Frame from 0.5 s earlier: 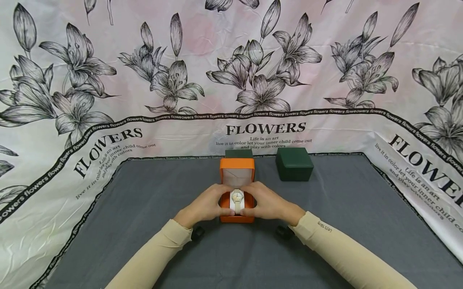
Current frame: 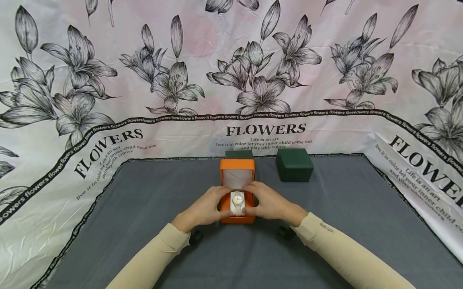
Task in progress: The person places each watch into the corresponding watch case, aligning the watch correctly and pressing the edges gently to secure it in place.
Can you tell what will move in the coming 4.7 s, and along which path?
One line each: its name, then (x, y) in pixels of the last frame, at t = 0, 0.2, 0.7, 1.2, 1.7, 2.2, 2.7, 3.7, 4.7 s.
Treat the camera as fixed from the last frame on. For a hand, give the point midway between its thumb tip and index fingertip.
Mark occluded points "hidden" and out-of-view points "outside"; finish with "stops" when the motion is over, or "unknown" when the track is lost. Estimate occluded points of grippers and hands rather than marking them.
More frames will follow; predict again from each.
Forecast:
left hand: (237, 200) (231, 203) stops
right hand: (245, 198) (254, 182) (252, 163) (253, 171) (255, 186) (255, 191) (256, 205) (255, 211) (251, 204)

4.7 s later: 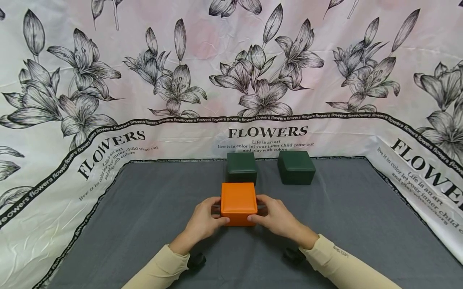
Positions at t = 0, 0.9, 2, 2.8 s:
orange watch box: (239, 204) (218, 202) (199, 186) (194, 171)
left hand: (230, 208) (211, 206) (194, 189) (190, 173)
right hand: (252, 206) (231, 204) (212, 188) (206, 172)

